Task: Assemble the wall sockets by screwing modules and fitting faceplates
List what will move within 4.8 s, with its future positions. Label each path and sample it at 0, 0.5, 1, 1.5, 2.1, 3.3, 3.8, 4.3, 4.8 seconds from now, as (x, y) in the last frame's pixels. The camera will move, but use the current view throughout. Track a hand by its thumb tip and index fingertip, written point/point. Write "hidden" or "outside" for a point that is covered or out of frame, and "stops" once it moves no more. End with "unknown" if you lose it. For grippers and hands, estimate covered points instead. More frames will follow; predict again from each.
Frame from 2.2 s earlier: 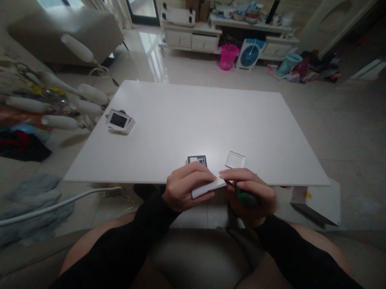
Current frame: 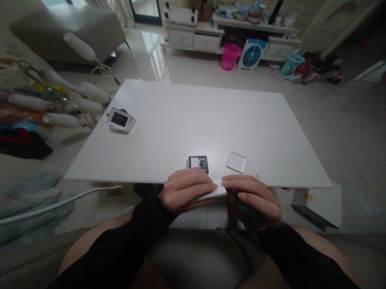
green-handled screwdriver: (243, 209) (243, 206) (243, 206) (235, 207) (237, 208) (238, 211) (238, 213) (238, 212) (231, 182)
white switch rocker cover: (214, 191) (213, 190) (213, 190) (213, 194) (217, 199) (218, 202) (219, 203) (219, 203) (213, 180)
left hand: (218, 201)/(220, 190) (218, 198)/(220, 187) (219, 198)/(218, 188) (212, 194)/(219, 194) (214, 200)/(222, 200) (214, 204)/(223, 205) (216, 205)/(222, 204) (215, 205)/(222, 202) (210, 179)/(214, 179)
right hand: (228, 192)/(230, 202) (230, 192)/(230, 201) (229, 192)/(230, 197) (224, 196)/(218, 189) (226, 198)/(219, 194) (222, 201)/(214, 195) (225, 203)/(217, 198) (219, 200)/(215, 195) (220, 170)/(220, 167)

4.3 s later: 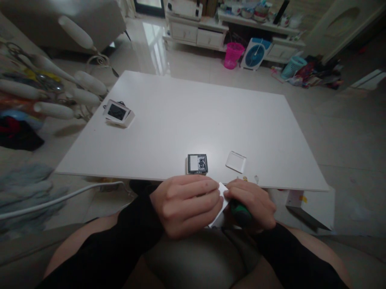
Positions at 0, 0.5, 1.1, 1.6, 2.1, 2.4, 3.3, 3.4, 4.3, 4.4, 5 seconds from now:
green-handled screwdriver: (241, 214) (233, 182) (240, 155) (244, 155) (236, 149) (231, 152) (228, 154) (228, 155) (223, 163) (220, 165) (242, 156)
white switch rocker cover: (220, 204) (215, 179) (231, 161) (235, 162) (238, 165) (238, 165) hidden hidden hidden hidden hidden
white switch rocker cover: (194, 163) (194, 163) (194, 163) (194, 163) (194, 163) (194, 163) (194, 163) (194, 163) (211, 157) (210, 158) (234, 163)
dark wall switch module: (197, 164) (197, 164) (197, 164) (197, 164) (197, 164) (197, 164) (197, 164) (197, 164) (197, 164) (197, 164) (204, 168)
left hand: (217, 206)/(225, 204) (212, 178)/(216, 179) (193, 169)/(197, 159) (193, 174)/(194, 160) (197, 172)/(197, 163) (198, 173)/(198, 162) (199, 174)/(200, 164) (199, 174)/(200, 163) (213, 164)/(212, 151) (210, 163)/(211, 151) (200, 169)/(202, 164)
right hand: (221, 201)/(216, 196) (223, 169)/(221, 166) (236, 158)/(234, 156) (240, 157)/(241, 155) (244, 143)/(247, 142) (237, 145)/(240, 146) (234, 144)/(237, 149) (234, 145)/(237, 152) (212, 169)/(212, 160) (212, 171)/(210, 162) (239, 156)/(240, 158)

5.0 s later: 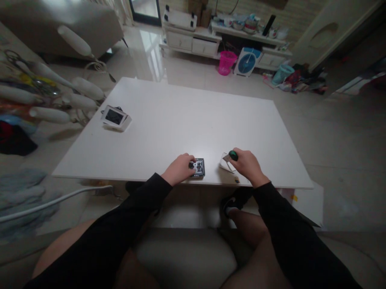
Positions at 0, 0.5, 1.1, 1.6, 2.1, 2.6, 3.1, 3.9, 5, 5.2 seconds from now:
green-handled screwdriver: (233, 157) (224, 163) (226, 151) (221, 150) stops
white device with dark screen: (115, 117) (115, 117) (115, 117) (115, 117) (115, 117) (115, 117) (115, 117) (115, 117) (142, 120) (141, 122)
left hand: (194, 169)/(196, 164) (185, 171)/(189, 165) (190, 179)/(194, 162) (192, 174)/(196, 157) (191, 174)/(197, 157) (191, 174)/(197, 157) (193, 175)/(197, 158) (130, 135)/(125, 132) (159, 141)/(155, 133) (178, 157)/(175, 146)
right hand: (230, 157)/(231, 158) (225, 165)/(225, 164) (222, 146)/(223, 138) (219, 148)/(221, 141) (216, 152)/(219, 145) (217, 150)/(221, 143) (217, 151)/(219, 145) (217, 151)/(220, 145) (217, 151)/(220, 145) (214, 153)/(218, 147)

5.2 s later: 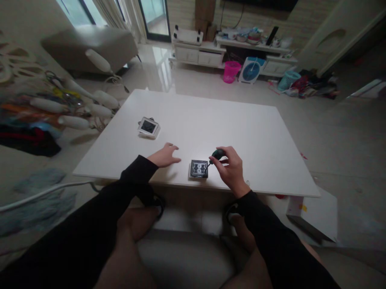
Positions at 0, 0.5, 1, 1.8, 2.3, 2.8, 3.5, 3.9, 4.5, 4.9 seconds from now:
left hand: (180, 161)/(178, 150) (193, 176)/(199, 168) (194, 181)/(201, 174) stops
right hand: (211, 157)/(215, 151) (211, 158)/(215, 152) (210, 158)/(215, 152) (211, 159)/(213, 151) (214, 154)/(216, 143) (215, 155)/(216, 145) (215, 155)/(216, 146) (215, 155)/(217, 147) stops

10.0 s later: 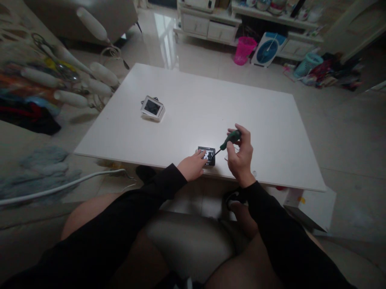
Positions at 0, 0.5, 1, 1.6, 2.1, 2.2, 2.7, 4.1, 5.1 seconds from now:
green-handled screwdriver: (227, 142) (227, 140) (230, 142) (229, 144) (228, 143) (228, 142) (231, 146) (216, 157) (213, 157)
right hand: (227, 141)/(233, 123) (224, 142)/(232, 126) (223, 140)/(237, 128) (224, 137)/(241, 132) (236, 137)/(234, 130) (237, 138)/(236, 130) (226, 133)/(238, 134) (216, 160)/(215, 160) (214, 160)/(215, 159)

